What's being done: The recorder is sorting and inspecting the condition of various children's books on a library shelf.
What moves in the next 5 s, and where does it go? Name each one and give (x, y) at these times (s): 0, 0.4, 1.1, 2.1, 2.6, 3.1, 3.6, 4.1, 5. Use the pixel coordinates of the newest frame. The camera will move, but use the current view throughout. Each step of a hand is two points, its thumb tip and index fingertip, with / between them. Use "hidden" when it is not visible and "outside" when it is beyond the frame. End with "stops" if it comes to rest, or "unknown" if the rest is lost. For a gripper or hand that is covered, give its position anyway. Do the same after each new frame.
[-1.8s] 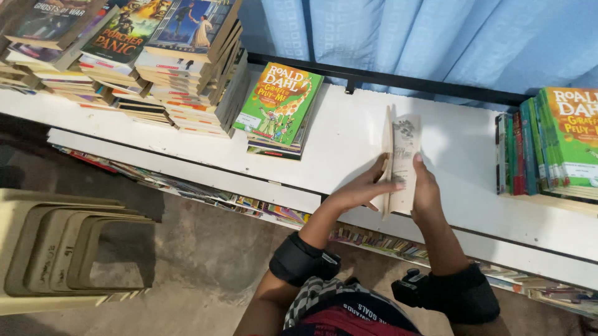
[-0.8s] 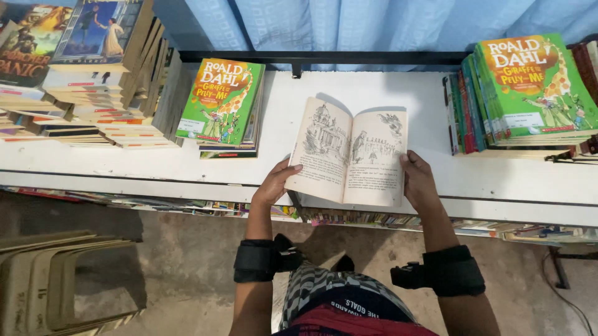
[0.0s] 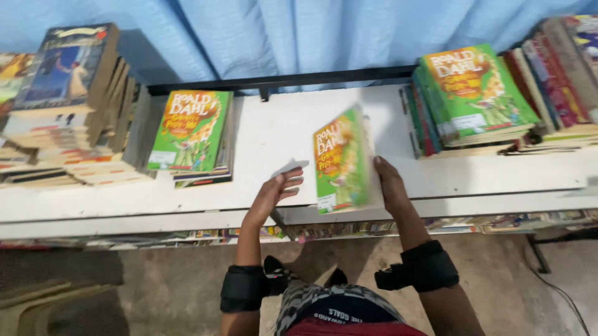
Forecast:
green Roald Dahl paperback: (344, 161) (367, 156) (475, 89) (467, 93) stops
green Roald Dahl paperback: (190, 130) (190, 130) (190, 130) (187, 127) (324, 160) (368, 164) (358, 175) (338, 165) (335, 164)
left hand: (282, 177)/(300, 173) (323, 183)/(325, 166) (446, 152)/(441, 115) (253, 146)/(215, 119) (314, 200)/(309, 175) (365, 210)/(356, 176) (321, 182)/(323, 172) (288, 172)/(293, 162) (287, 170)/(291, 161)
right hand: (378, 158)/(364, 156) (390, 172)/(392, 148) (502, 99)/(513, 86) (495, 179)/(495, 172) (357, 182)/(342, 167) (389, 182)/(358, 162) (383, 174)/(367, 163) (387, 163)/(372, 159) (390, 155)/(369, 152)

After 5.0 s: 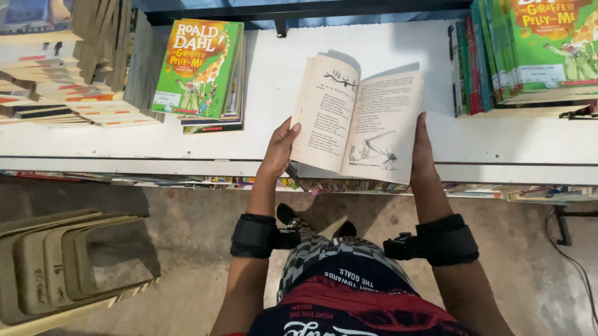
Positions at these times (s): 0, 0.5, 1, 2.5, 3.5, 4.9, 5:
green Roald Dahl paperback: (355, 119) (346, 122) (355, 118) (426, 109) (562, 32) stops
green Roald Dahl paperback: (196, 69) (196, 69) (196, 69) (196, 69) (196, 69) (359, 140) (358, 128)
left hand: (300, 124)/(306, 113) (301, 127)/(307, 113) (298, 128)/(304, 112) (353, 146)/(355, 121) (313, 135)/(313, 110) (333, 149)/(341, 119) (315, 140)/(331, 131)
right hand: (422, 114)/(396, 108) (385, 109)/(375, 108) (408, 111)/(395, 105) (455, 126)/(466, 91) outside (388, 131)/(367, 129) (405, 119)/(389, 115)

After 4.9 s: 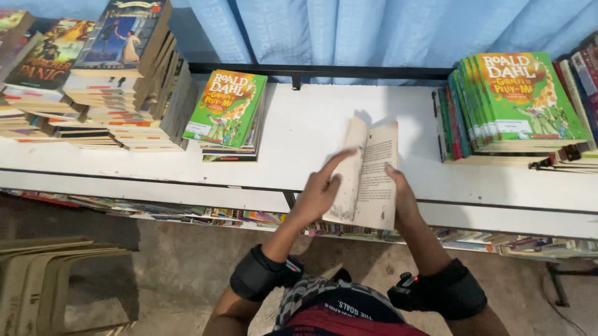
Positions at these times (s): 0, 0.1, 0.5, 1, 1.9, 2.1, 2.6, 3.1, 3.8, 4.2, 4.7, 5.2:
green Roald Dahl paperback: (363, 175) (361, 166) (355, 164) (358, 164) (356, 163) (357, 163) (357, 163) (354, 161) (333, 159) (350, 162) stops
left hand: (341, 178)/(349, 153) (324, 172)/(338, 166) (316, 167)/(322, 155) (315, 168)/(315, 143) (314, 169)/(316, 145) (314, 169)/(315, 144) (315, 168)/(315, 144) (315, 168)/(316, 144) (301, 156)/(301, 143) (304, 159)/(305, 142) (302, 159)/(304, 143) (299, 156)/(295, 136)
right hand: (387, 168)/(369, 167) (402, 160)/(388, 157) (409, 160)/(397, 159) (416, 162)/(402, 159) (414, 165)/(401, 162) (415, 165)/(401, 162) (416, 164)/(400, 163) (415, 159)/(398, 152) (365, 152)/(357, 148) (400, 164)/(395, 162) stops

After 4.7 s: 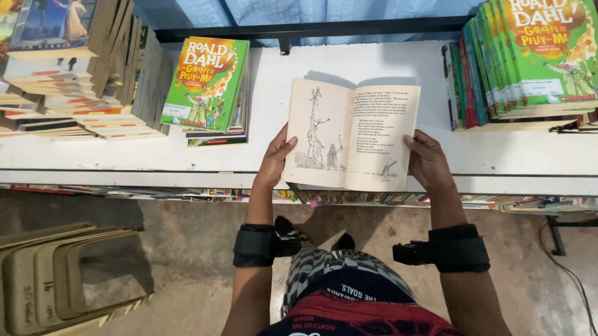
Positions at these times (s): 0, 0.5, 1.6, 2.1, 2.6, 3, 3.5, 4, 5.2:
green Roald Dahl paperback: (350, 135) (352, 135) (555, 26) (534, 43) (544, 44) stops
green Roald Dahl paperback: (205, 83) (205, 83) (205, 83) (205, 83) (205, 83) (213, 93) (299, 114) (302, 117) (312, 118)
left hand: (297, 140)/(297, 119) (293, 136)/(286, 112) (530, 87)/(516, 33) (531, 100)/(498, 53) (398, 92)/(367, 48) (256, 117)/(241, 100) (290, 152)/(293, 125) (267, 128)/(273, 108) (263, 128)/(272, 112)
right hand: (408, 137)/(400, 131) (409, 135)/(400, 130) (597, 61)/outside (573, 69)/outside outside (448, 163)/(446, 155) (313, 130)/(313, 116) (348, 136)/(329, 119) (372, 121)/(356, 112)

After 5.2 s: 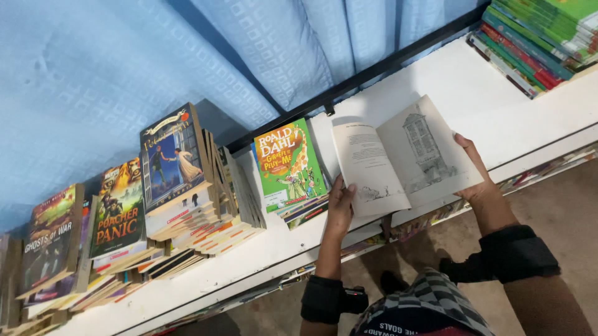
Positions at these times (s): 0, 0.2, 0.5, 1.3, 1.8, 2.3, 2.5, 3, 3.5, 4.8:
green Roald Dahl paperback: (402, 159) (402, 163) (410, 156) (395, 171) (428, 150) (432, 152) (434, 150) (447, 149) (526, 90) outside
left hand: (354, 186)/(353, 170) (354, 187)/(353, 170) (356, 185)/(355, 170) (387, 174)/(382, 161) (379, 177)/(374, 172) (379, 179)/(363, 186) (380, 178)/(365, 185) (381, 173)/(392, 161) (534, 156)/(485, 99) (362, 167)/(321, 163)
right hand: (458, 136)/(431, 135) (457, 138)/(433, 138) (476, 143)/(448, 140) (400, 161)/(398, 166) (476, 125)/(462, 129) (491, 125)/(474, 130) (496, 123)/(477, 128) (492, 122)/(474, 128) (558, 118)/(550, 86) (572, 93)/(564, 88)

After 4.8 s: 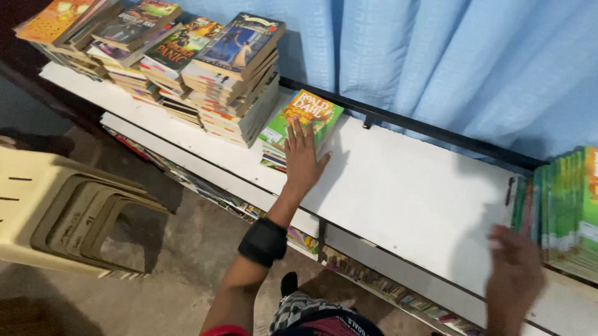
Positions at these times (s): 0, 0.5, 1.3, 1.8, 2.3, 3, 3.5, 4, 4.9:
green Roald Dahl paperback: (301, 124) (411, 204) (396, 206) (384, 210) (383, 208) (382, 210) (387, 210) (414, 228) outside
left hand: (331, 157)/(310, 124) (364, 222)/(376, 195) (345, 184)/(360, 169) (339, 188)/(351, 182) (338, 188)/(351, 181) (338, 187)/(343, 170) (339, 189)/(346, 176) (380, 257)/(403, 220) (567, 266)/outside
right hand: (493, 245)/(493, 237) (405, 213)/(392, 198) (438, 234)/(424, 223) (441, 236)/(424, 226) (435, 222)/(419, 217) (419, 222)/(419, 218) (425, 225)/(425, 217) (446, 244)/(435, 228) outside

